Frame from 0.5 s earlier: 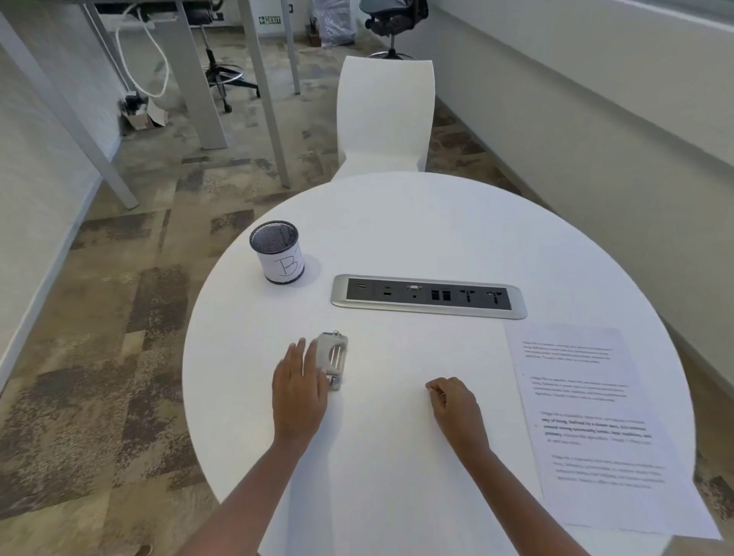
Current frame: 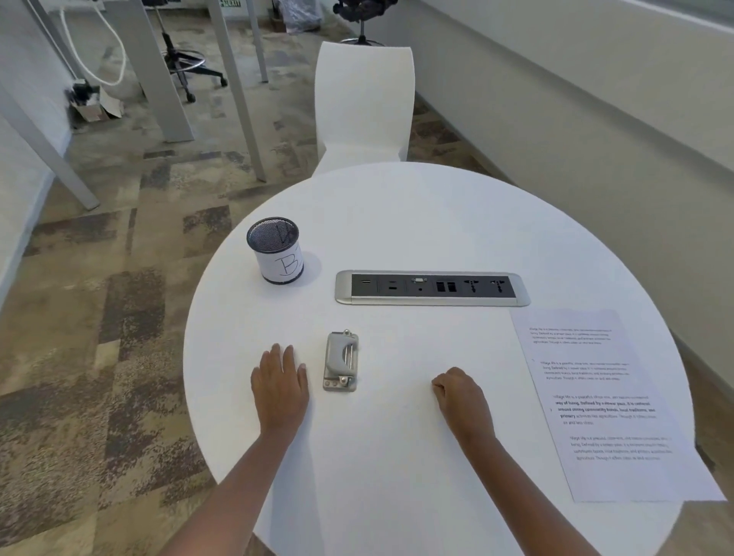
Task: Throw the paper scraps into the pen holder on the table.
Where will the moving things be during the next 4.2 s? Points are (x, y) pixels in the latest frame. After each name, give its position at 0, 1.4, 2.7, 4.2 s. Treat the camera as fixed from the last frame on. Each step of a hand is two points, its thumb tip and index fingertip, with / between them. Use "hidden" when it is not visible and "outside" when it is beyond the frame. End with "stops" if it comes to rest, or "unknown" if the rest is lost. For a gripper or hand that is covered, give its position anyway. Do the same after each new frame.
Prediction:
tiny white paper scrap: hidden (379, 328) (282, 224) hidden
left hand: (296, 371)/(285, 361) (288, 354)/(288, 338) (286, 349)/(287, 335) (294, 364)/(290, 351)
right hand: (446, 383)/(441, 397) (381, 325)/(380, 327) (291, 227)/(293, 236) (424, 404)/(424, 410)

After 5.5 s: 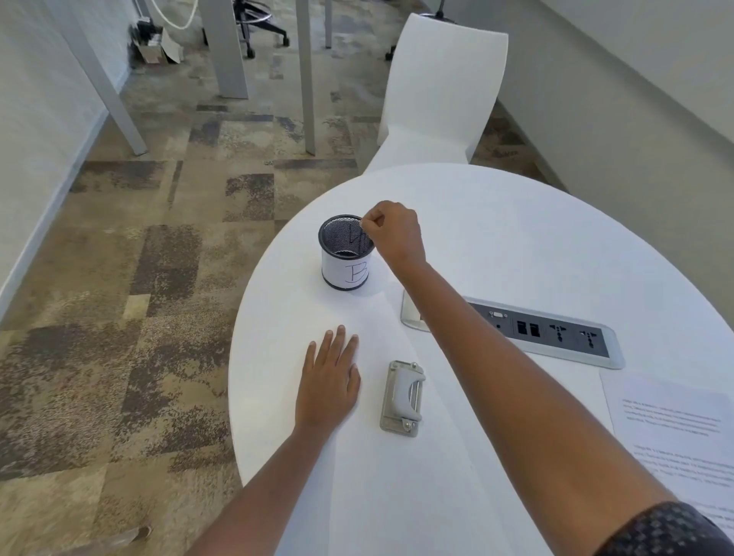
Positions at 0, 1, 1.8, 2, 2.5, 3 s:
tiny white paper scrap: hidden hidden hidden (468, 467) (457, 340) (363, 226)
right hand: (373, 222)/(368, 227) (483, 468)/(478, 472) (484, 511)/(486, 500) (484, 458)/(483, 462) (460, 335)/(464, 341) (370, 226)/(369, 234)

